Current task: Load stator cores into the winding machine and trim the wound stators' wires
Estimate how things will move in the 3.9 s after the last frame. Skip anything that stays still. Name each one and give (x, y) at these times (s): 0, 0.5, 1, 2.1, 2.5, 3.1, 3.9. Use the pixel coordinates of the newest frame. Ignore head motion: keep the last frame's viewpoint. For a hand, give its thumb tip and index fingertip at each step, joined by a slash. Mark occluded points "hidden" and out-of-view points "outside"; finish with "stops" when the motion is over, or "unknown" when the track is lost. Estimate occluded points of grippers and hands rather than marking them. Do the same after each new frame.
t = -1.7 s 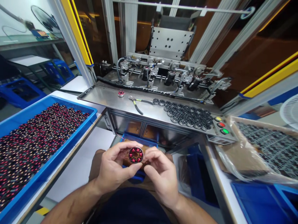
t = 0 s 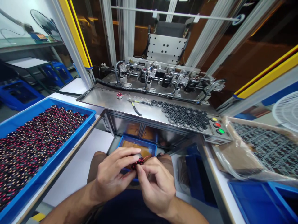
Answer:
red-wound stator: (138, 162) (138, 161) (136, 160) (135, 166) (136, 170) (136, 167) (142, 168)
left hand: (136, 166)/(140, 158) (136, 164)/(139, 156) (136, 164)/(138, 153) (137, 174)/(139, 156) (137, 180)/(140, 160) (140, 175)/(139, 156) (145, 182)/(148, 159)
right hand: (140, 166)/(139, 172) (143, 168)/(142, 172) (144, 173)/(144, 178) (151, 170)/(150, 169) (153, 171)/(149, 172) (153, 181)/(149, 182) (151, 177)/(148, 179)

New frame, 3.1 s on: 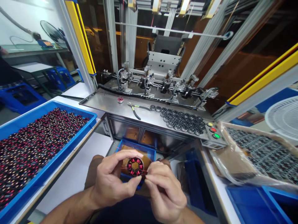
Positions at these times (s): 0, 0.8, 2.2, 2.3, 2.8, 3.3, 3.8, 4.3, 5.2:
red-wound stator: (135, 166) (141, 167) (143, 159) (142, 162) (144, 160) (144, 165) (143, 166) (142, 167) (143, 160)
left hand: (138, 175)/(138, 156) (143, 179)/(146, 159) (134, 170)/(138, 164) (134, 172)/(134, 165) (143, 171)/(144, 158) (143, 176)/(140, 155) (141, 176)/(137, 155) (139, 176)/(137, 156) (142, 168)/(146, 160)
right hand: (150, 180)/(147, 179) (149, 175)/(146, 176) (153, 158)/(150, 164) (153, 159)/(150, 165) (155, 164)/(152, 168) (150, 159)/(149, 169) (149, 159)/(148, 170) (150, 158)/(149, 170) (161, 172)/(170, 156)

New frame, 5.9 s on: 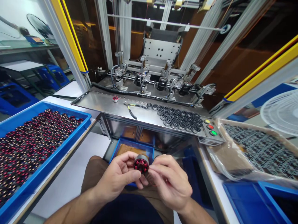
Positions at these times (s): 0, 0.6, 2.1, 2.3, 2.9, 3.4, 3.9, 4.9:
red-wound stator: (142, 164) (143, 170) (145, 162) (146, 167) (140, 155) (141, 165) (143, 167) (140, 166)
left hand: (141, 175)/(142, 162) (142, 166)/(146, 172) (144, 178)/(139, 157) (146, 181)/(142, 158) (139, 165)/(138, 151) (139, 178)/(140, 162) (144, 180)/(147, 157) (137, 176)/(142, 158)
right hand: (152, 170)/(149, 168) (155, 170)/(151, 171) (161, 160)/(158, 163) (161, 162)/(158, 165) (147, 167)/(147, 172) (159, 168)/(140, 171) (147, 174)/(151, 161) (153, 163)/(155, 171)

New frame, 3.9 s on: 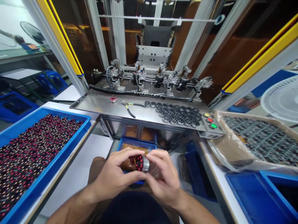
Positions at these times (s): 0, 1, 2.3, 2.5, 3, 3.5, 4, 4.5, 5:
red-wound stator: (142, 164) (139, 163) (102, 156) (105, 152) (122, 151) (125, 152) (124, 158) (125, 161) (127, 164)
green and black wire cutters: (129, 107) (129, 107) (136, 104) (139, 149) (138, 174) (140, 173) (138, 175) (141, 175) (139, 173)
left hand: (144, 176)/(145, 154) (137, 173)/(139, 155) (104, 164)/(100, 148) (108, 159)/(106, 143) (124, 158)/(123, 143) (127, 159)/(127, 145) (124, 159)/(127, 151) (124, 164)/(126, 155) (125, 168)/(128, 158)
right hand: (146, 170)/(148, 157) (152, 159)/(154, 167) (137, 107)/(134, 105) (137, 160)/(134, 145) (137, 189)/(131, 161) (142, 182)/(133, 161) stops

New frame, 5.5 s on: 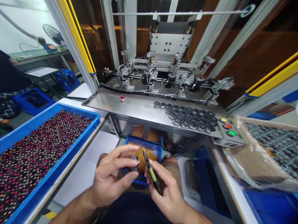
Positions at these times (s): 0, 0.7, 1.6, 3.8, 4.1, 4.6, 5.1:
red-wound stator: (135, 164) (134, 162) (133, 163) (120, 161) (85, 176) (79, 123) hidden
green and black wire cutters: (150, 170) (156, 193) (153, 190) hidden (146, 103) (141, 105) (140, 106)
left hand: (134, 173)/(136, 162) (129, 167)/(137, 161) (129, 168)/(132, 160) (119, 181)/(119, 145) (86, 192)/(86, 162) (83, 126)/(82, 120) (89, 129)/(91, 128)
right hand: (152, 185)/(145, 159) (161, 222)/(150, 178) (160, 220)/(152, 180) unknown

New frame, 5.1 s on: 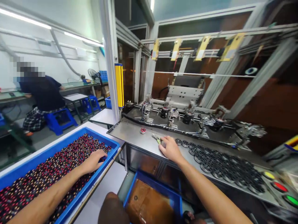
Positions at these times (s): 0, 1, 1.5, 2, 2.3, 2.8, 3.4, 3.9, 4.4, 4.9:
red-wound stator: (142, 131) (143, 132) (137, 163) (168, 219) (166, 222) (167, 223) (163, 222) outside outside outside
green and black wire cutters: (159, 141) (159, 144) (162, 145) (162, 148) stops
left hand: (106, 160)/(108, 158) (146, 129)/(146, 127) (142, 171)/(133, 153) outside/(165, 206) outside/(163, 208) outside/(166, 209) outside/(157, 201) outside/(167, 207) outside/(161, 203) outside/(163, 203)
right hand: (159, 144)/(159, 139) (158, 146)/(160, 142) (158, 148)/(157, 144) (183, 223)/outside outside outside outside outside outside outside

